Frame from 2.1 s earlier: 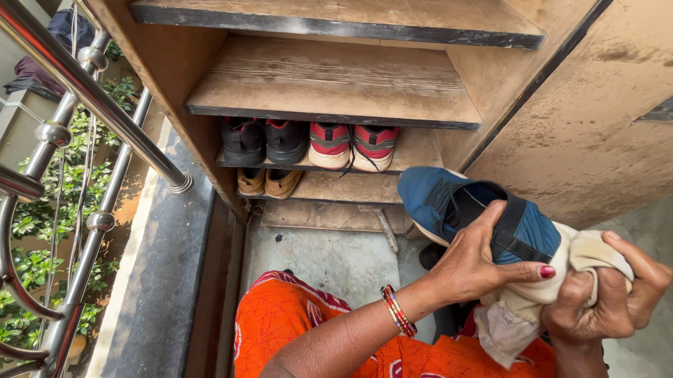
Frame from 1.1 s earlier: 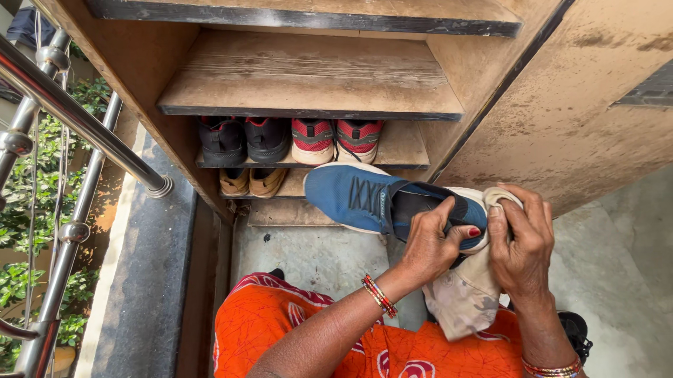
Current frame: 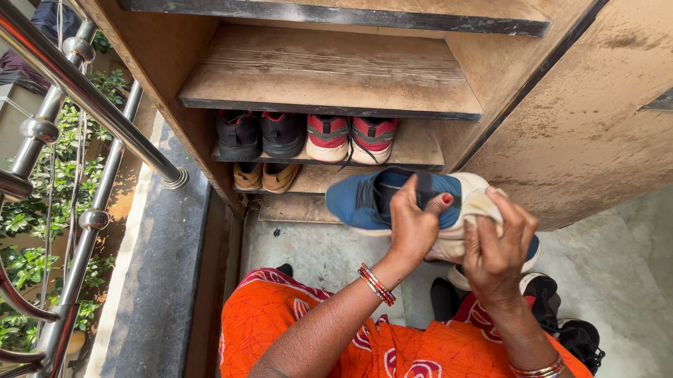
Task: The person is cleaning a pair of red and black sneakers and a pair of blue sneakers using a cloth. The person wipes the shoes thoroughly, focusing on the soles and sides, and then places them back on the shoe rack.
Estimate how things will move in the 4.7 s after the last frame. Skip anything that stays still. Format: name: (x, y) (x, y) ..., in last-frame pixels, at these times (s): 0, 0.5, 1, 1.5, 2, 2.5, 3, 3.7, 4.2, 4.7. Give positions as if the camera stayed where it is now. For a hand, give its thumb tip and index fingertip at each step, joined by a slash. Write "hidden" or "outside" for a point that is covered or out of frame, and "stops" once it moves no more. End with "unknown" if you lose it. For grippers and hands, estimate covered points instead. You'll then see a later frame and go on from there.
blue sneaker with white sole: (405, 203) (397, 192) (407, 212) (425, 218) (414, 227) (411, 233) (417, 230) (423, 238) (416, 237) (430, 208)
beige cleaning cloth: (468, 226) (482, 281) (463, 221) (476, 229) (444, 221) (452, 212) (468, 221) (454, 220) (473, 227) (451, 243)
left hand: (451, 193)/(442, 183) (470, 238)/(465, 214) (440, 184)/(437, 181) (466, 228)/(455, 203) (425, 173)/(428, 183) (432, 186)/(432, 185) (453, 193)/(450, 187) (428, 172)/(438, 175) (452, 200)/(451, 203) (430, 171)/(443, 185)
right hand: (465, 221)/(475, 209) (486, 212)/(473, 205) (458, 228)/(464, 220) (484, 208)/(486, 198) (439, 235)/(439, 225) (450, 210)/(450, 196) (477, 204)/(478, 190) (449, 237)/(448, 229) (485, 192)/(483, 177) (462, 219)/(457, 211)

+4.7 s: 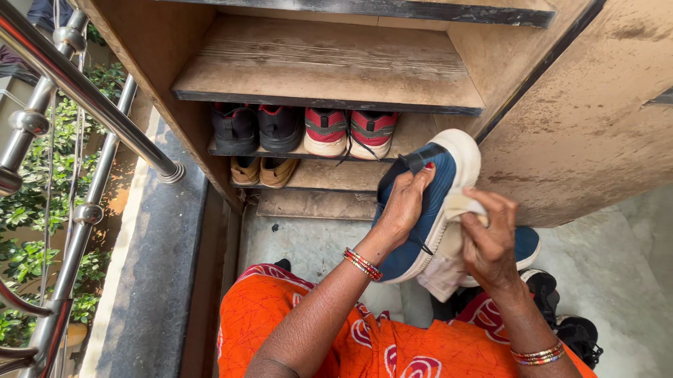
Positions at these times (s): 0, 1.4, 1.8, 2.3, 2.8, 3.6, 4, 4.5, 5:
blue sneaker with white sole: (429, 206) (439, 211) (431, 202) (436, 215) (438, 215) (426, 220) (419, 223) (406, 219) (408, 223)
beige cleaning cloth: (450, 242) (468, 208) (445, 207) (459, 210) (468, 228) (452, 219) (447, 222) (456, 238) (454, 238)
left hand: (429, 168)/(443, 182) (446, 186)/(443, 212) (424, 167)/(435, 181) (438, 180)/(451, 195) (463, 218)/(459, 218) (451, 215)/(453, 204) (447, 212)/(446, 203) (449, 221)/(446, 217) (444, 221)/(444, 220)
right hand: (462, 217)/(457, 209) (471, 199)/(469, 188) (446, 219)/(440, 207) (460, 208)/(457, 194) (483, 202)/(479, 192) (466, 210)/(456, 202) (464, 212)/(456, 199) (477, 211)/(467, 191) (468, 216)/(454, 200)

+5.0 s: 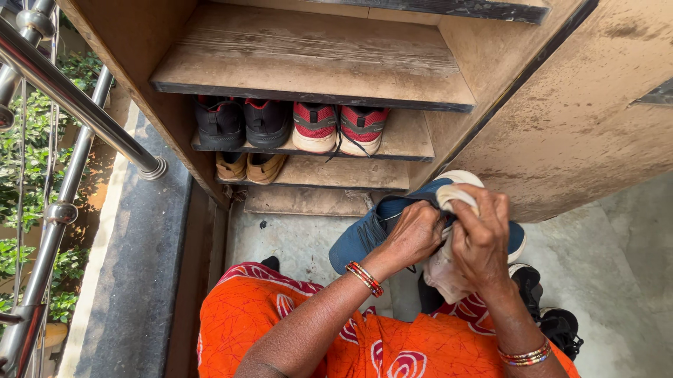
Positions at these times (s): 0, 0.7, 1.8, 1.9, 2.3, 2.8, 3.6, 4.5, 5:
blue sneaker with white sole: (403, 220) (415, 226) (420, 216) (422, 217) (425, 217) (428, 217) (448, 140) (455, 166) (460, 173)
beige cleaning cloth: (450, 236) (459, 229) (436, 203) (439, 202) (447, 199) (442, 225) (486, 148) (441, 238) (431, 260)
left hand: (440, 219)/(440, 218) (455, 208)/(448, 220) (411, 172)/(434, 170) (416, 171)/(443, 174) (425, 179)/(451, 187) (422, 173)/(449, 183) (460, 129)/(474, 145) (457, 148)/(455, 162) (478, 196)/(479, 187)
right hand: (464, 214)/(450, 198) (470, 205)/(464, 192) (439, 211)/(434, 202) (440, 211)/(436, 202) (447, 212)/(444, 202) (445, 238)/(438, 227) (472, 163)/(474, 145) (455, 216)/(514, 201) (463, 237)/(521, 231)

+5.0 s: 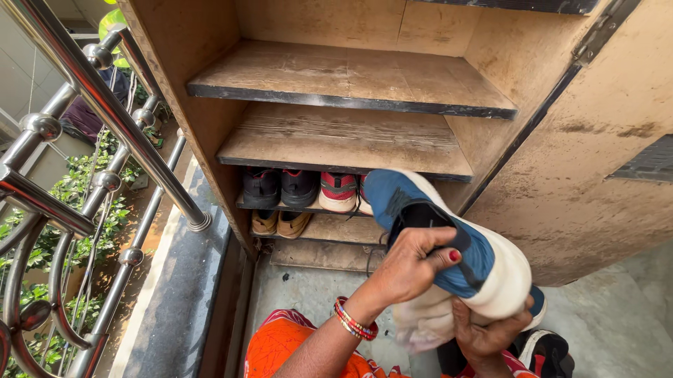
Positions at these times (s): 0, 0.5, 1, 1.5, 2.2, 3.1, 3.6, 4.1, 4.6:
blue sneaker with white sole: (444, 239) (431, 213) (402, 224) (397, 216) (399, 220) (405, 219) (405, 218) (402, 215) (398, 213)
beige cleaning cloth: (429, 318) (413, 298) (458, 246) (407, 240) (410, 247) (422, 233) (415, 241) (411, 263) (411, 272)
left hand: (459, 259)/(461, 252) (419, 226)/(417, 218) (383, 215)/(380, 219) (381, 210)/(380, 220) (383, 215)/(383, 225) (392, 218)/(389, 223) (385, 216)/(385, 223) (371, 211)/(373, 220) (359, 207)/(366, 215)
right hand: (458, 297)/(508, 293) (438, 282)/(464, 266) (471, 230)/(479, 222) (413, 263)/(393, 247) (414, 273)/(403, 267) (418, 262)/(407, 256) (410, 256)/(405, 246) (413, 259)/(401, 253) (410, 271)/(401, 263)

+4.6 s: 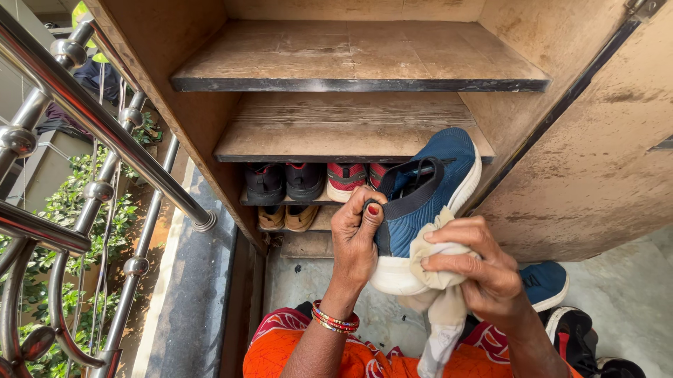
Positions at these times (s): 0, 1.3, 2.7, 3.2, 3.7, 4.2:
blue sneaker with white sole: (424, 208) (428, 215) (436, 216) (454, 217) (437, 224) (435, 225)
beige cleaning cloth: (442, 273) (465, 213) (448, 263) (499, 210) (473, 214) (456, 204)
left hand: (380, 205)/(386, 212) (385, 210)/(389, 216) (407, 217)/(403, 223) (428, 225)/(432, 228) (440, 245)/(440, 211) (438, 257)/(446, 238)
right hand: (439, 270)/(430, 265) (463, 215)/(450, 201) (437, 270)/(433, 257) (489, 214)/(506, 199) (465, 227)/(469, 206) (455, 213)/(445, 187)

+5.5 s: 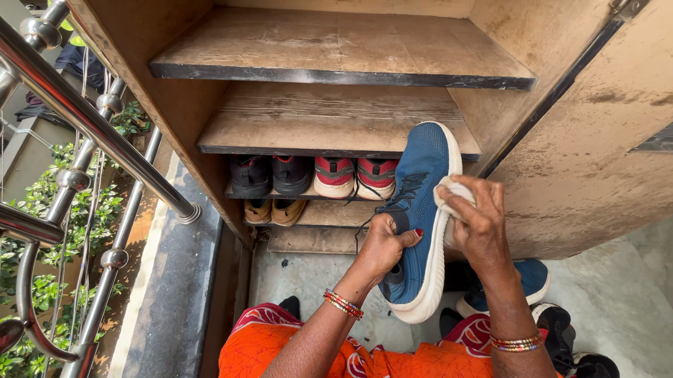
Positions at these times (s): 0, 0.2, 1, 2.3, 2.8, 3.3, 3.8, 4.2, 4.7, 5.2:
blue sneaker with white sole: (423, 220) (418, 218) (421, 216) (418, 202) (422, 202) (423, 203) (423, 217) (437, 199) (445, 204) (404, 202)
beige cleaning cloth: (453, 200) (448, 257) (455, 210) (447, 229) (466, 217) (470, 213) (460, 230) (482, 227) (475, 253) (444, 246)
left hand: (422, 233)/(425, 231) (415, 226)/(417, 227) (422, 254)/(415, 255) (410, 257)/(420, 244) (416, 260)/(423, 246) (418, 253)/(426, 241) (422, 250)/(414, 248) (430, 245)/(435, 232) (440, 241)/(443, 234) (390, 207)/(404, 197)
right hand: (452, 210)/(438, 188) (453, 245)/(422, 229) (449, 212)/(438, 190) (445, 225)/(425, 216) (457, 225)/(441, 207) (466, 217)/(452, 199) (465, 217)/(455, 196) (486, 203)/(501, 186) (491, 202)/(516, 186) (464, 200)/(496, 189)

